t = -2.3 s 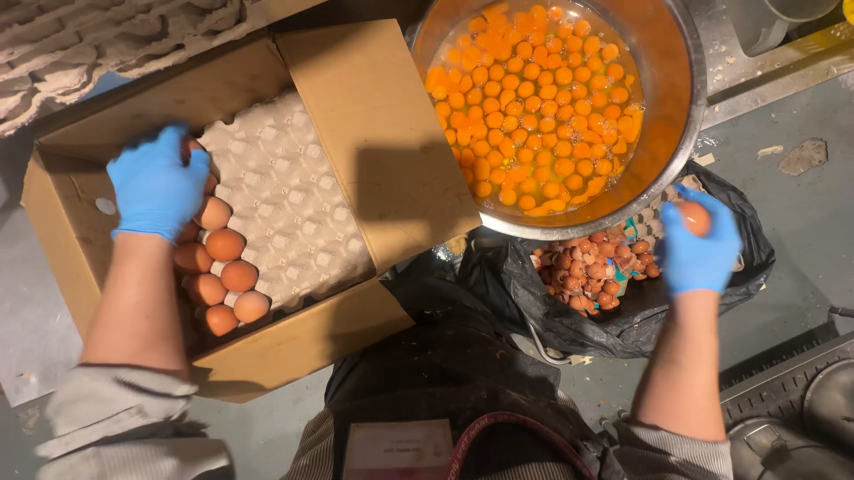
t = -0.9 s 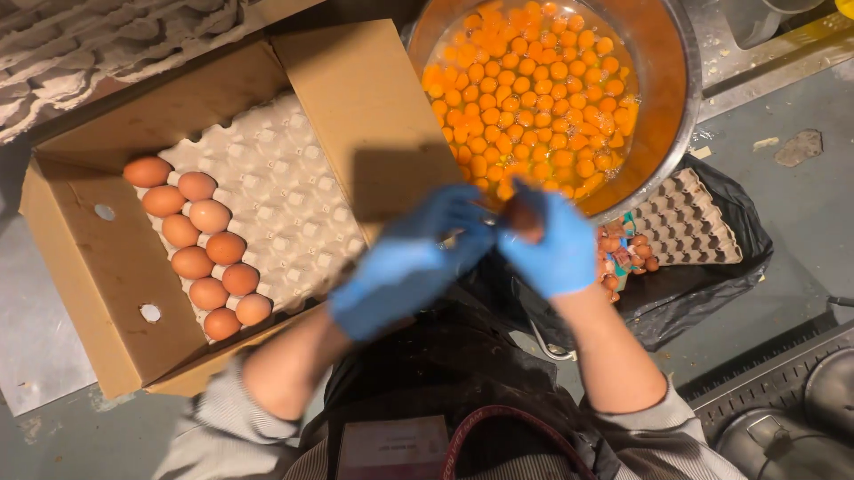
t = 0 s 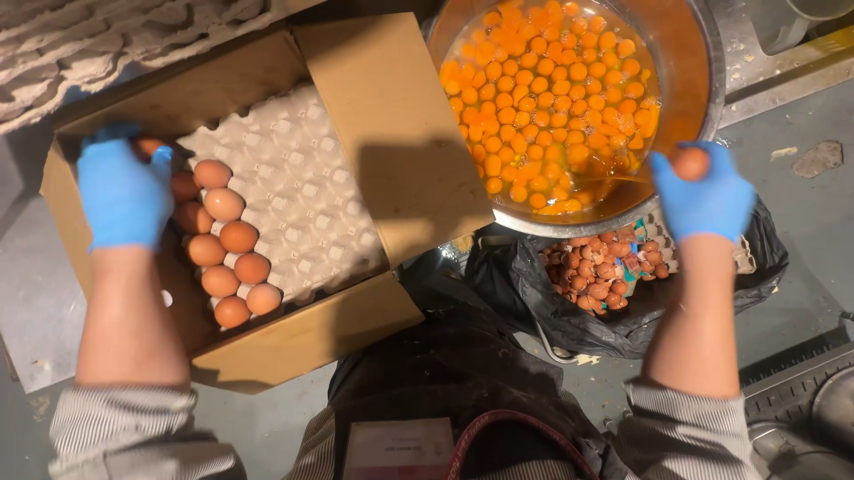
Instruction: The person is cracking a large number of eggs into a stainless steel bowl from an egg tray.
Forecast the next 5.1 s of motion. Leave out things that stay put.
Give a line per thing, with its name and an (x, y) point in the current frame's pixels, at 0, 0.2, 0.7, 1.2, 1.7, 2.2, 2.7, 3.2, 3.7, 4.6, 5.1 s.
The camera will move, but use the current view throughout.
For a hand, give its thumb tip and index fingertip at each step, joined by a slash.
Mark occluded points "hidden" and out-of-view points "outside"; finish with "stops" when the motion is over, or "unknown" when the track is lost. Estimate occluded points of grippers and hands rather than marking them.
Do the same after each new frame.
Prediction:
brown egg: (147, 148) (219, 163) (593, 198) (604, 170) hidden hidden hidden hidden hidden hidden hidden
brown egg: (211, 173) (211, 173) (211, 173) (219, 172) (268, 172) (601, 203) (621, 158) hidden hidden hidden hidden
brown egg: (183, 187) (183, 187) (183, 187) (183, 187) (183, 187) (183, 187) (182, 183) (397, 209) (614, 209) (683, 223) hidden
light brown egg: (223, 204) (223, 204) (223, 204) (223, 204) (223, 204) (223, 204) (223, 204) (223, 204) (235, 206) (257, 208) (624, 193)
left hand: (164, 158)/(144, 149) (243, 175)/(210, 151) (347, 192)/(332, 155) (235, 186)/(211, 172) (274, 183)/(258, 155) (339, 186)/(332, 165) (187, 187)/(177, 187) (416, 235)/(387, 183) (264, 214)/(243, 199) (277, 222)/(241, 190) (314, 197)/(299, 168)
right hand: (654, 158)/(690, 148) (647, 243)/(718, 179) (566, 195)/(593, 173) (582, 171)/(608, 164) (659, 224)/(728, 180) (584, 196)/(604, 172) (596, 166)/(623, 158) (560, 229)/(605, 170) (592, 209)/(619, 191) (646, 235)/(739, 172) (593, 190)/(627, 165)

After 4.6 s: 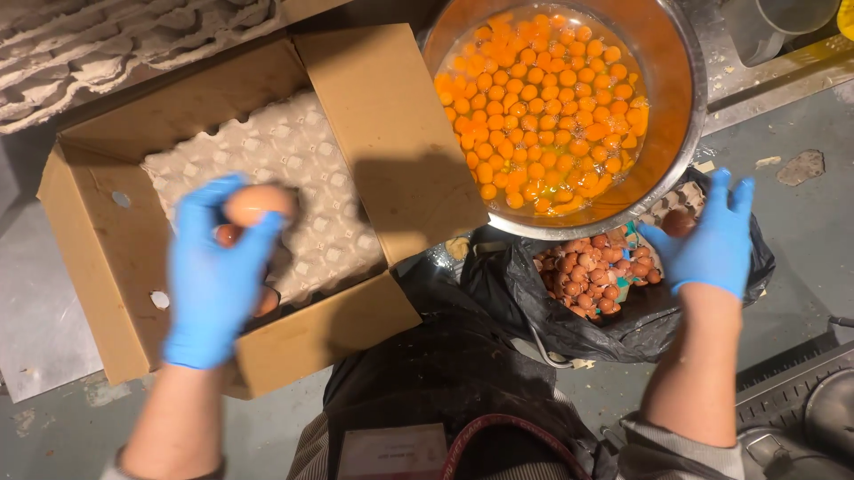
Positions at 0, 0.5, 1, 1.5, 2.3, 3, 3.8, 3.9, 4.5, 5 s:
light brown egg: (260, 205) (620, 195) (613, 173) (679, 228) hidden hidden hidden hidden hidden hidden
brown egg: (193, 220) (193, 220) (188, 219) (201, 233) (628, 201) (691, 216) hidden hidden hidden hidden
brown egg: (228, 235) (228, 235) (228, 235) (228, 235) (228, 235) (249, 219) (634, 199) (630, 189) (694, 213) hidden
brown egg: (201, 252) (201, 252) hidden hidden hidden hidden (186, 218) (191, 217) (209, 208) (573, 202)
left hand: (279, 220)/(244, 188) (316, 195)/(302, 167) (203, 224)/(176, 212) (210, 241)/(191, 212) (238, 222)/(208, 189) (266, 234)/(245, 200) (200, 223)/(177, 213) (208, 223)/(187, 211) (217, 212)/(194, 200) (411, 240)/(393, 202)
right hand: (642, 237)/(732, 175) (590, 192)/(623, 168) (585, 174)/(618, 161) (648, 241)/(735, 188) (604, 207)/(630, 185) (660, 225)/(727, 181) (607, 204)/(636, 184) (605, 194)/(638, 178) (653, 228)/(732, 181) (551, 201)/(565, 168)

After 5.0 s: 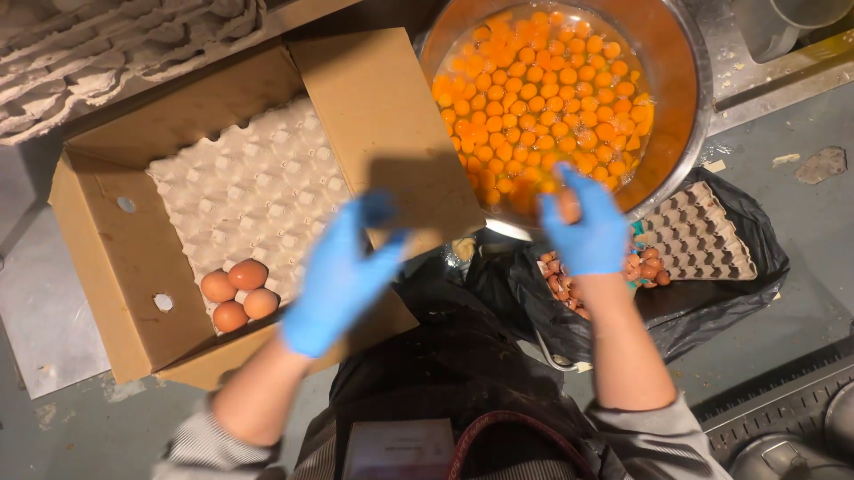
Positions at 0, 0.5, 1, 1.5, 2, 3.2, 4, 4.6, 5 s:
brown egg: (567, 204) (605, 179) hidden hidden hidden hidden hidden hidden hidden
brown egg: (248, 275) (248, 271) (248, 243) (598, 201) (606, 167) hidden hidden hidden hidden
light brown egg: (260, 304) (260, 304) (260, 304) (262, 303) (263, 302) (618, 208) hidden hidden hidden
brown egg: (218, 285) (218, 285) (218, 285) (218, 285) (218, 285) (223, 279) (370, 249) (614, 206) (624, 166)
left hand: (406, 242)/(389, 206) (252, 276)/(233, 270) (259, 261)/(245, 230) (376, 252)/(364, 215) (270, 310)/(264, 280) (243, 284)/(219, 266) (378, 271)/(374, 240) (249, 307)/(224, 302) (236, 322)/(229, 312)
right hand: (548, 203)/(561, 170) (582, 181)/(619, 172) (653, 223)/(725, 182) (574, 199)/(599, 177) (580, 166)/(613, 159) (594, 214)/(628, 199) (548, 235)/(598, 173) (589, 214)/(617, 195) (594, 167)/(627, 153)

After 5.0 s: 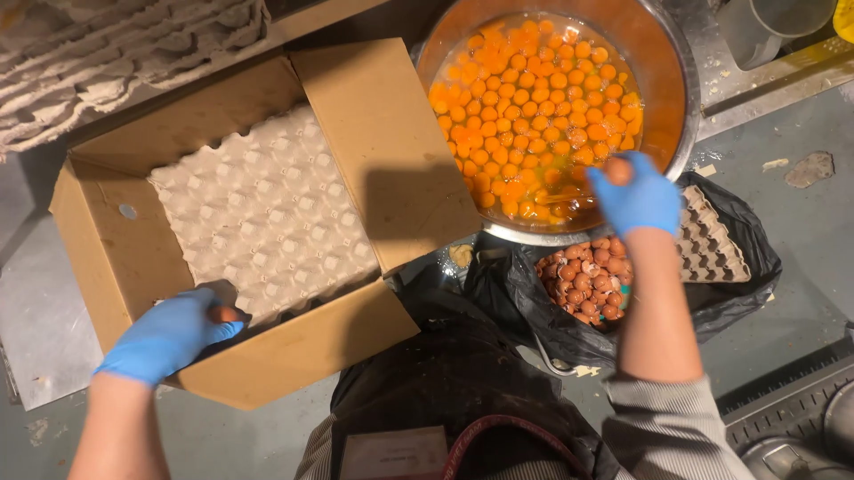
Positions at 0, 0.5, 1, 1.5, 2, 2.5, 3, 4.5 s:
brown egg: (228, 315) (466, 248) (606, 198) (606, 164) hidden hidden hidden hidden
pulp egg tray: (267, 220) (267, 220) (274, 211) (272, 214) (214, 183) (149, 250) hidden outside
left hand: (236, 324)/(229, 315) (474, 281)/(465, 266) (307, 300)/(308, 231) (284, 302)/(309, 233) (148, 243)/(135, 246) (130, 456)/(81, 438) (85, 454)/(69, 425) outside
right hand: (589, 171)/(621, 158) (488, 276)/(487, 221) (583, 203)/(605, 181) (582, 168)/(609, 163) (532, 193)/(564, 128) (293, 238)/(245, 186) unknown

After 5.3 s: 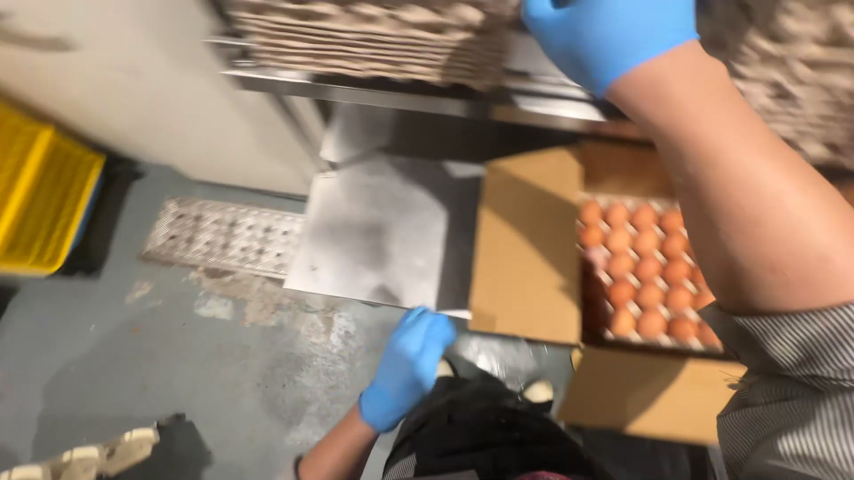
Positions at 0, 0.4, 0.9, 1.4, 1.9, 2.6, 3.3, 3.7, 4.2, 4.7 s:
brown egg: hidden hidden (621, 323) outside outside hidden hidden hidden hidden hidden
brown egg: hidden hidden hidden hidden hidden outside (743, 280) (789, 286) outside outside
brown egg: hidden (806, 281) (806, 281) (806, 281) (806, 281) (806, 281) (806, 281) (806, 281) (806, 281) (754, 267)
left hand: (445, 338)/(447, 334) (688, 343)/(683, 330) (634, 352)/(627, 343) outside (680, 303)/(676, 290) outside (724, 277)/(719, 268) (757, 286)/(752, 279) outside (751, 271)/(746, 254)

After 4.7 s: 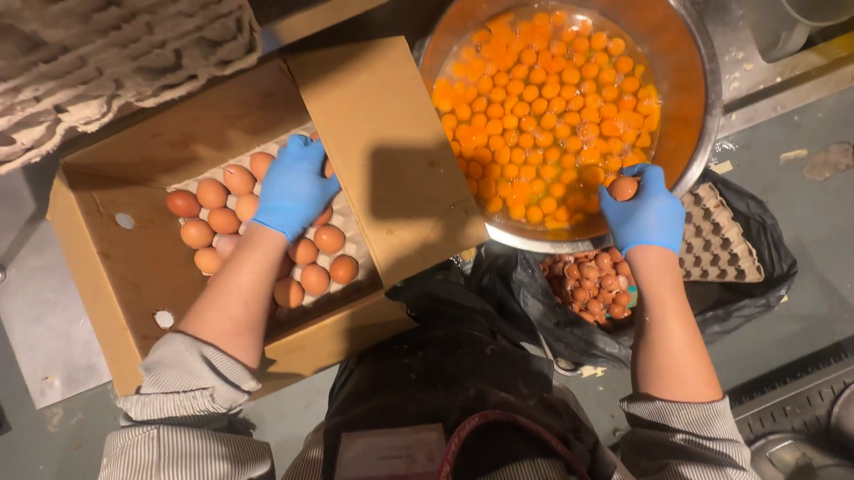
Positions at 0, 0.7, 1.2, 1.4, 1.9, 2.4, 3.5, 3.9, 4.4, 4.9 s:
brown egg: (328, 168) (467, 197) (640, 211) (639, 177) hidden hidden hidden hidden hidden hidden
brown egg: (319, 138) (319, 138) (319, 138) (315, 141) (304, 152) (616, 206) hidden hidden hidden hidden
brown egg: (344, 269) (344, 269) (344, 269) (344, 269) (344, 269) (344, 269) (493, 245) (616, 217) (606, 162) (693, 210)
brown egg: (330, 239) (330, 239) (330, 239) (330, 239) (330, 239) (330, 239) (330, 239) (330, 239) (312, 222) (289, 199)
left hand: (341, 168)/(334, 153) (451, 209)/(451, 173) (293, 116)/(301, 124) (331, 137)/(325, 118) (315, 162)/(304, 121) (373, 245)/(364, 226) (490, 265)/(485, 210) (337, 197)/(330, 204) (322, 238)/(331, 212) (333, 220)/(322, 196)
right hand: (599, 187)/(633, 171) (607, 234)/(663, 178) (613, 211)/(641, 197) (607, 179)/(643, 167) (645, 233)/(700, 190) (586, 212)/(606, 186) (510, 268)/(526, 213) (602, 220)/(629, 205) (585, 169)/(618, 160) (652, 204)/(722, 173)

